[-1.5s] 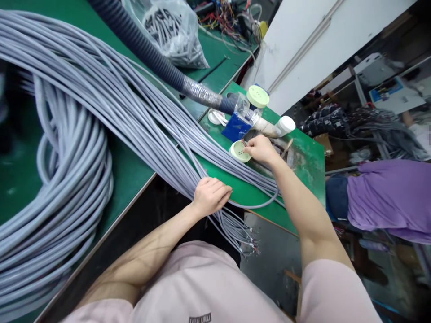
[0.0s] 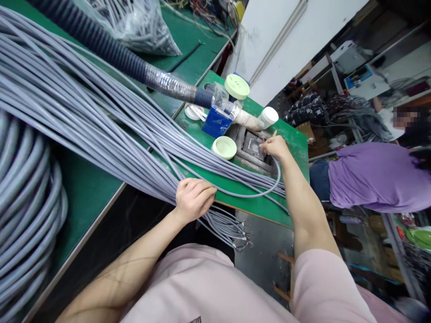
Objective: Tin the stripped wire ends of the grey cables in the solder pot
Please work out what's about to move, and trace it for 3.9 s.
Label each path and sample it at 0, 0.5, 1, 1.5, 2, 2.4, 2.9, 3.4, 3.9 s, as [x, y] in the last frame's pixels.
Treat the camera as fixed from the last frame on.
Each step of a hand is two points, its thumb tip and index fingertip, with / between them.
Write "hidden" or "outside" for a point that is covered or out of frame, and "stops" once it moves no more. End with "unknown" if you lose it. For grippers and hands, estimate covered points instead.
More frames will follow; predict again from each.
grey cable with stripped wire ends: [256, 196] [268, 221] [259, 261] [259, 262] [241, 287] [234, 292] [232, 290] [230, 285] [232, 287]
left hand: [214, 193]/[217, 191] [215, 192]/[217, 190] [246, 219]/[243, 213] [253, 232]/[249, 213] [258, 248]/[253, 244] [249, 251]/[245, 251] [245, 245]/[242, 245] [246, 248]/[242, 247] [245, 243]/[242, 243]
right hand: [261, 146]/[263, 150] [266, 159]/[271, 168] [245, 214]/[248, 225] [256, 231]/[252, 208] [253, 231]/[253, 234] [265, 217]/[263, 221] [263, 211]/[258, 218] [268, 211]/[265, 221] [244, 221]/[244, 225]

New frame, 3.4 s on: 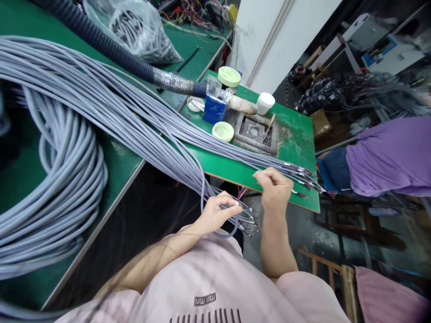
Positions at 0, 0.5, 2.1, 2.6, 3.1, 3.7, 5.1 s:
grey cable with stripped wire ends: [228, 236] [228, 235] [243, 197] [222, 238] [219, 242] [214, 244] [260, 210]
left hand: [241, 208]/[239, 209] [240, 203]/[238, 205] [217, 161]/[222, 162] [196, 195]/[200, 202] [201, 200]/[208, 209] [195, 198]/[201, 206] [207, 163]/[213, 161]
right hand: [257, 173]/[255, 182] [237, 185]/[238, 189] [194, 254]/[180, 257] [231, 205]/[224, 202] [205, 181]/[203, 183] [201, 176]/[202, 181] [242, 158]/[237, 145]

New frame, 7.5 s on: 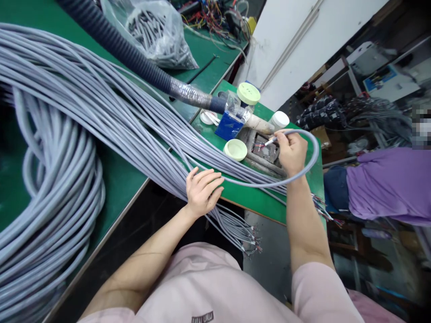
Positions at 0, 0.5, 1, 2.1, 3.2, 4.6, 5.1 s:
grey cable with stripped wire ends: [276, 185] [271, 172] [269, 172] [246, 291] [238, 289] [237, 295] [234, 296]
left hand: [221, 187]/[224, 181] [221, 187]/[225, 180] [221, 187]/[226, 181] [234, 228]/[240, 228] [255, 237]/[244, 247] [256, 233]/[247, 241] [253, 232]/[241, 244]
right hand: [280, 133]/[273, 136] [291, 136]/[285, 140] [283, 137]/[279, 141] [238, 254]/[226, 263] [247, 250]/[243, 252] [248, 246]/[240, 251] [247, 246]/[237, 251]

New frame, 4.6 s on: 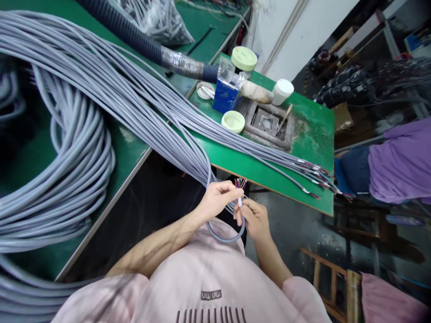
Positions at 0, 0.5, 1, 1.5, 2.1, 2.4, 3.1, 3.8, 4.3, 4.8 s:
grey cable with stripped wire ends: [228, 241] [225, 242] [224, 241] [224, 241] [224, 241] [224, 240] [224, 239] [225, 239] [225, 238] [227, 232]
left hand: [246, 190]/[239, 200] [244, 190]/[233, 202] [242, 190]/[232, 201] [243, 190]/[232, 198] [241, 188]/[235, 187] [241, 187]/[235, 188] [234, 182]/[233, 182] [239, 181]/[236, 181] [237, 181]/[234, 182] [237, 182]/[233, 184]

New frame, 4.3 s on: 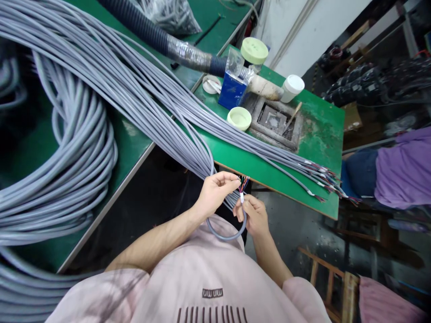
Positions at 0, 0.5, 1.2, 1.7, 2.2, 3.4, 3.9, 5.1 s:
grey cable with stripped wire ends: [228, 239] [230, 233] [230, 232] [230, 232] [237, 225] [254, 199] [257, 178] [266, 175]
left hand: [242, 182]/[238, 182] [242, 182]/[237, 183] [244, 188]/[243, 190] [242, 180]/[240, 180] [245, 182]/[240, 185] [242, 158]/[241, 161] [232, 157]/[235, 157] [232, 163]/[235, 161]
right hand: [244, 200]/[237, 206] [246, 200]/[240, 205] [245, 199]/[239, 206] [245, 199]/[239, 205] [241, 201]/[238, 189] [246, 156]/[248, 158] [248, 114]/[256, 119] [282, 116]/[288, 119]

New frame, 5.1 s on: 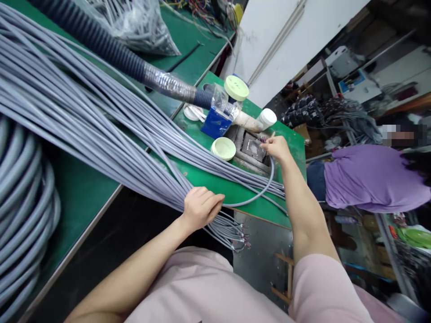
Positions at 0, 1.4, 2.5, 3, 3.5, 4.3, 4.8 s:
grey cable with stripped wire ends: [251, 201] [252, 260] [224, 308] [224, 307] [225, 307] [226, 303] [226, 302]
left hand: [221, 200]/[224, 198] [250, 236]/[241, 243] [238, 254]/[236, 258] [238, 255]/[237, 255] stops
right hand: [261, 146]/[267, 149] [239, 224]/[244, 230] [237, 233]/[242, 243] [237, 233]/[239, 244] [236, 230]/[240, 241] [236, 231]/[243, 241] [237, 231]/[239, 243]

